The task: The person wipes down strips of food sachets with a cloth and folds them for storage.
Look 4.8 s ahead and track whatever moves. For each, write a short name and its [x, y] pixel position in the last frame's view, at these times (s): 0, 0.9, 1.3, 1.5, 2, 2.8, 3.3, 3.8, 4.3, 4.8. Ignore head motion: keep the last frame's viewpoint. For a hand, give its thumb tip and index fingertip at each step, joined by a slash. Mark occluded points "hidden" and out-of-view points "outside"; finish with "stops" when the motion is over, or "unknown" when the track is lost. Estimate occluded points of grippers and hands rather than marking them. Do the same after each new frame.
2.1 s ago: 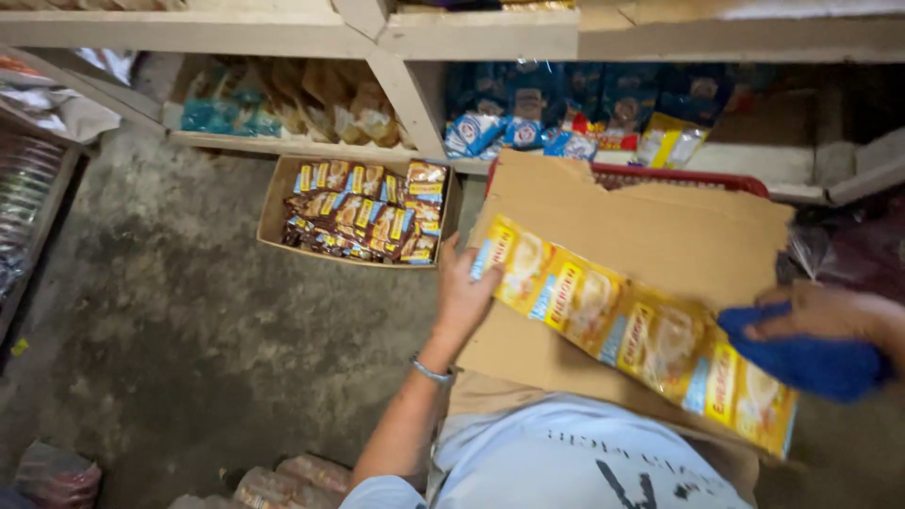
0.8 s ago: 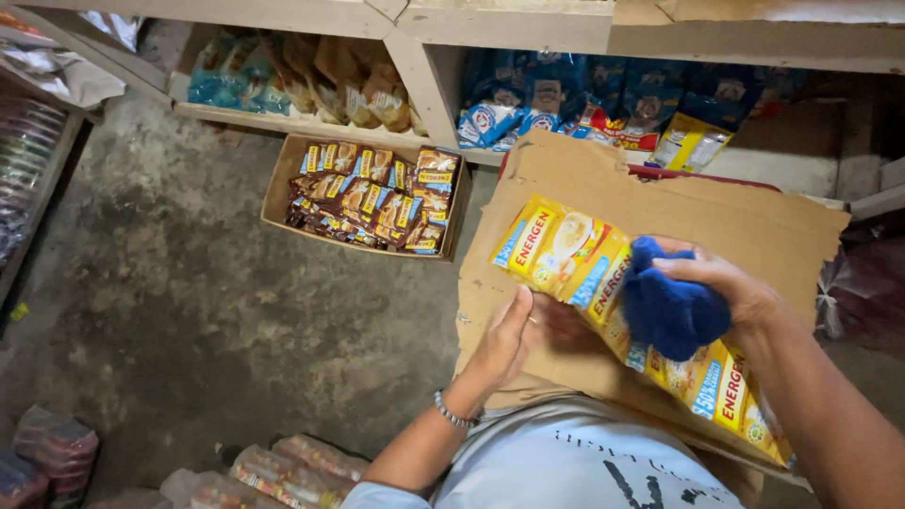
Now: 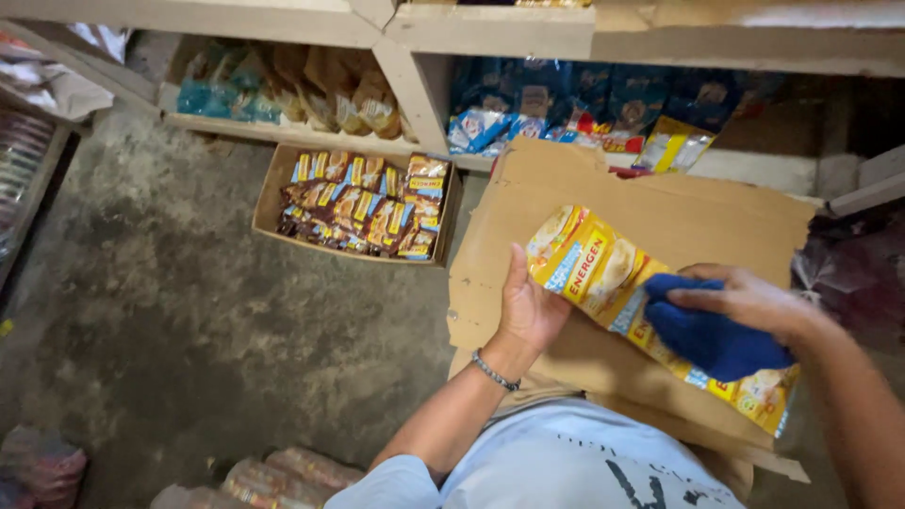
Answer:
yellow Energen sachet strip: [653, 314] [671, 306] [676, 298] [679, 299] [683, 305] [680, 303] [679, 305] [685, 299] stops
blue cloth: [707, 335] [567, 248] [591, 221] [598, 224] [590, 271] [613, 220] [581, 271] [615, 233] [640, 219] [626, 232]
left hand: [511, 244]/[560, 228] [513, 237]/[566, 228] [512, 238]/[567, 224] [517, 238]/[568, 224] [529, 247]/[581, 243] [516, 239]/[574, 221] [506, 241]/[578, 245] [512, 234]/[575, 218] [616, 301]/[617, 277] [547, 243]/[596, 232]
right hand: [673, 296]/[674, 295] [550, 278]/[551, 243] [577, 242]/[566, 213] [584, 229]/[583, 199] [577, 290]/[571, 257] [595, 215]/[604, 199] [569, 300]/[555, 266] [599, 254]/[593, 223] [628, 220]/[635, 194] [604, 246]/[610, 220]

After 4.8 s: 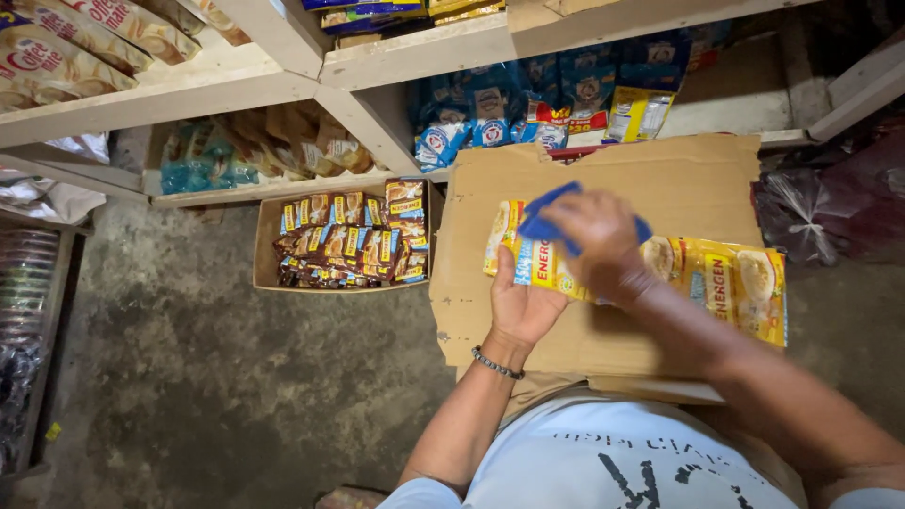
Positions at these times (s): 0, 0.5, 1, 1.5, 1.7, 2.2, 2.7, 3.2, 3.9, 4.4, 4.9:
yellow Energen sachet strip: [639, 269] [630, 261] [627, 263] [629, 263] [625, 265] [625, 262] [619, 267] [617, 279] [599, 272] [584, 273] [586, 264]
blue cloth: [566, 219] [533, 248] [558, 223] [546, 247] [584, 197] [785, 244] [759, 281] [772, 297] [811, 334] [738, 270] [495, 220]
left hand: [500, 245]/[544, 222] [483, 245]/[526, 225] [481, 245]/[526, 220] [482, 242]/[536, 220] [481, 243]/[531, 218] [479, 241]/[527, 215] [536, 273]/[579, 247] [583, 323]/[605, 279] [487, 254]/[497, 222] [478, 248]/[501, 225] [437, 245]/[480, 213]
right hand: [549, 237]/[546, 211] [540, 283]/[507, 256] [555, 239]/[553, 208] [556, 276]/[532, 254] [587, 202]/[584, 171] [757, 219]/[726, 193] [710, 249]/[696, 252] [733, 270]/[706, 263] [753, 318]/[736, 298] [697, 267]/[685, 237] [482, 242]/[479, 208]

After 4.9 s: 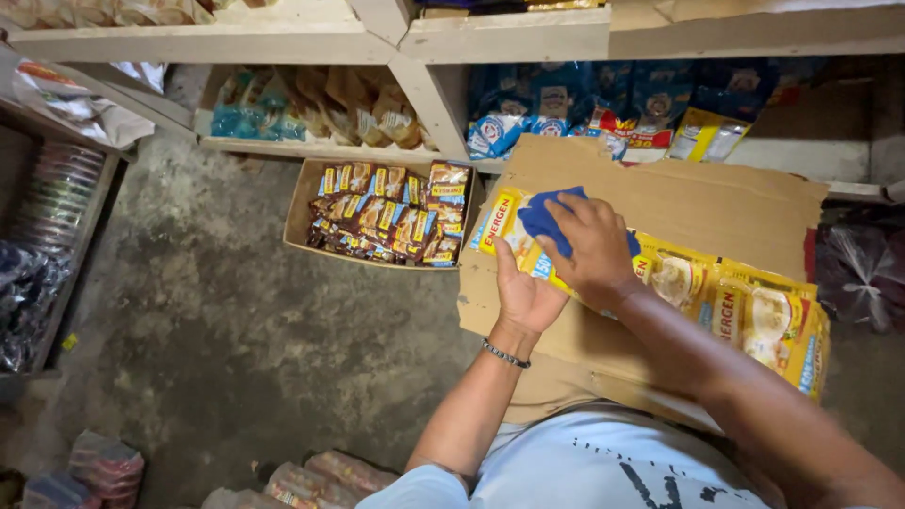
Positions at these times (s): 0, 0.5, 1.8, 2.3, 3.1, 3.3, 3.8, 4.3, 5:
blue cloth: [563, 221] [565, 243] [572, 209] [627, 215] [588, 213] [598, 208] [548, 271] [603, 221] [676, 249]
left hand: [495, 236]/[544, 212] [495, 235]/[548, 221] [499, 235]/[550, 212] [498, 237]/[552, 213] [499, 236]/[547, 214] [496, 238]/[547, 215] [486, 242]/[543, 238] [491, 238]/[546, 210] [498, 237]/[550, 210]
right hand: [544, 241]/[548, 205] [547, 274]/[540, 252] [558, 218]/[556, 191] [609, 222]/[603, 200] [578, 226]/[575, 200] [586, 223]/[582, 194] [539, 310]/[513, 285] [589, 245]/[583, 215] [662, 268]/[646, 241]

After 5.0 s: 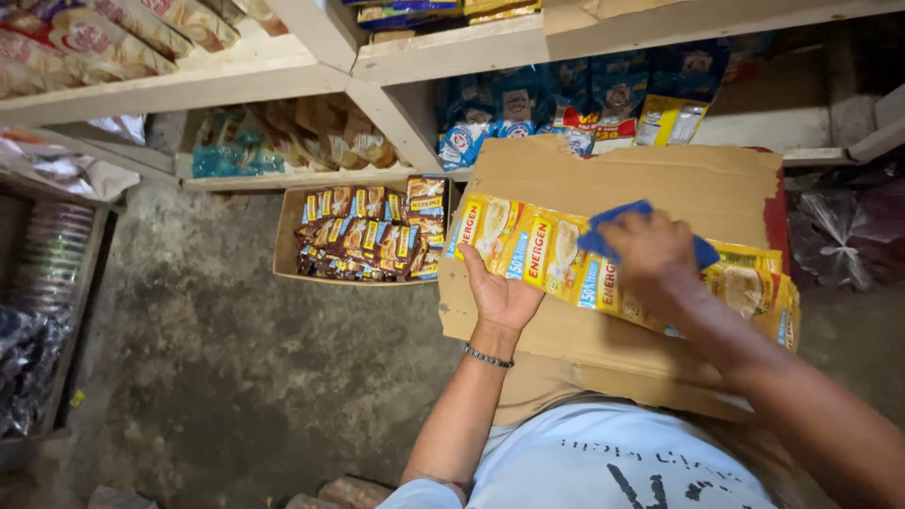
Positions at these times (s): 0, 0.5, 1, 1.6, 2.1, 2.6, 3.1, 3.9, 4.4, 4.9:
blue cloth: [633, 235] [660, 205] [654, 219] [605, 243] [618, 229] [640, 191] [573, 263] [639, 248] [574, 255] [652, 263]
left hand: [460, 243]/[509, 211] [516, 246]/[547, 224] [566, 269]/[580, 232] [544, 248]/[581, 234] [532, 245]/[575, 227] [521, 245]/[568, 222] [510, 249]/[569, 236] [504, 249]/[561, 219] [513, 251]/[572, 236] [513, 249]/[568, 222]
right hand: [623, 255]/[604, 231] [657, 209]/[663, 185] [643, 222]/[649, 198] [592, 271]/[580, 247] [608, 260]/[587, 232] [628, 205]/[621, 173] [560, 294]/[539, 269] [626, 278]/[612, 244] [559, 286]/[543, 260] [636, 295]/[622, 258]

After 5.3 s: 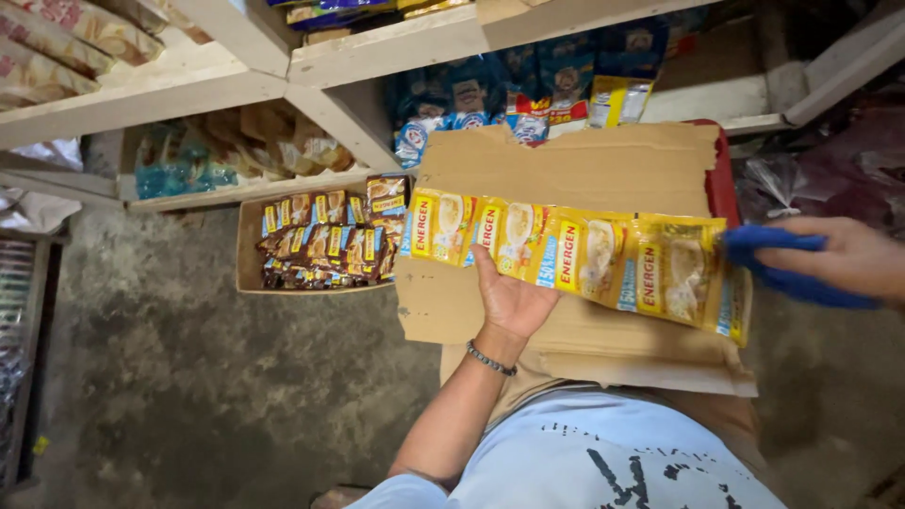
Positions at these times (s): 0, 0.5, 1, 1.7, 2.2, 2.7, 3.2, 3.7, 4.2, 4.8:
yellow Energen sachet strip: [577, 257] [576, 257] [595, 274] [565, 275] [564, 269] [568, 269] [566, 266] [568, 273] [563, 278] [570, 273]
blue cloth: [789, 264] [789, 313] [831, 304] [724, 342] [522, 223] [526, 221] [573, 248] [571, 223] [524, 202] [578, 163]
left hand: [471, 243]/[529, 214] [517, 251]/[545, 233] [450, 274]/[508, 222] [469, 238]/[492, 215] [451, 250]/[503, 216] [447, 251]/[497, 215] [451, 253]/[513, 212] [452, 252]/[506, 212] [466, 253]/[515, 218] [467, 252]/[518, 218]
right hand: [764, 264]/[751, 245] [760, 291]/[738, 274] [802, 268]/[751, 256] [669, 311]/[677, 289] [512, 245]/[508, 216] [515, 252]/[501, 226] [564, 280]/[544, 258] [557, 245]/[547, 228] [508, 218]/[491, 180] [565, 159]/[579, 125]

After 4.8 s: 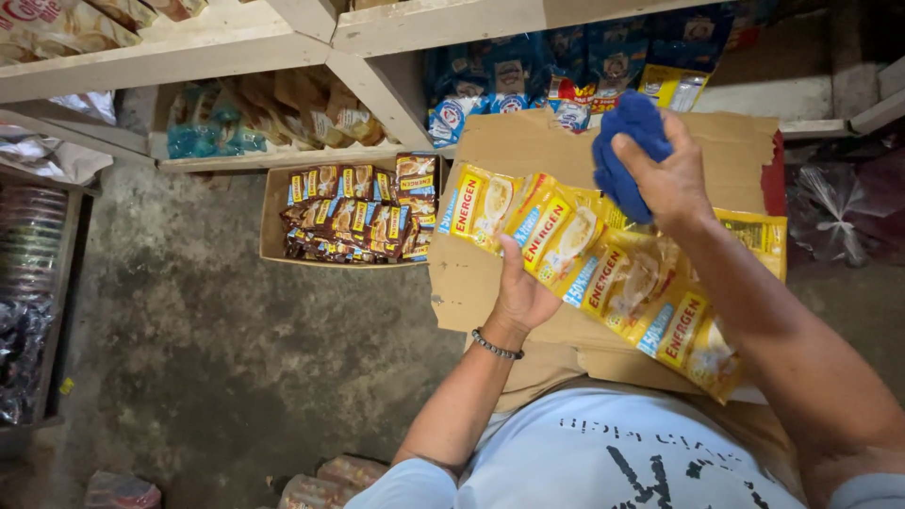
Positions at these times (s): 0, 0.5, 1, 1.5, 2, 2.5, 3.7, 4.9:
yellow Energen sachet strip: [608, 269] [611, 255] [611, 268] [612, 267] [604, 254] [588, 252] [614, 272] [594, 272]
blue cloth: [629, 153] [582, 283] [661, 219] [703, 226] [711, 221] [721, 281] [657, 196] [546, 216]
left hand: [502, 237]/[556, 206] [485, 237]/[553, 211] [490, 234]/[554, 200] [503, 233]/[562, 213] [544, 241]/[570, 224] [518, 216]/[547, 196] [500, 211]/[563, 188] [478, 223]/[541, 190]
right hand: [616, 148]/[635, 112] [575, 325]/[549, 303] [639, 232]/[640, 202] [698, 221]/[700, 201] [684, 205]/[691, 187] [664, 260]/[664, 261] [645, 191]/[636, 169] [541, 227]/[534, 196]

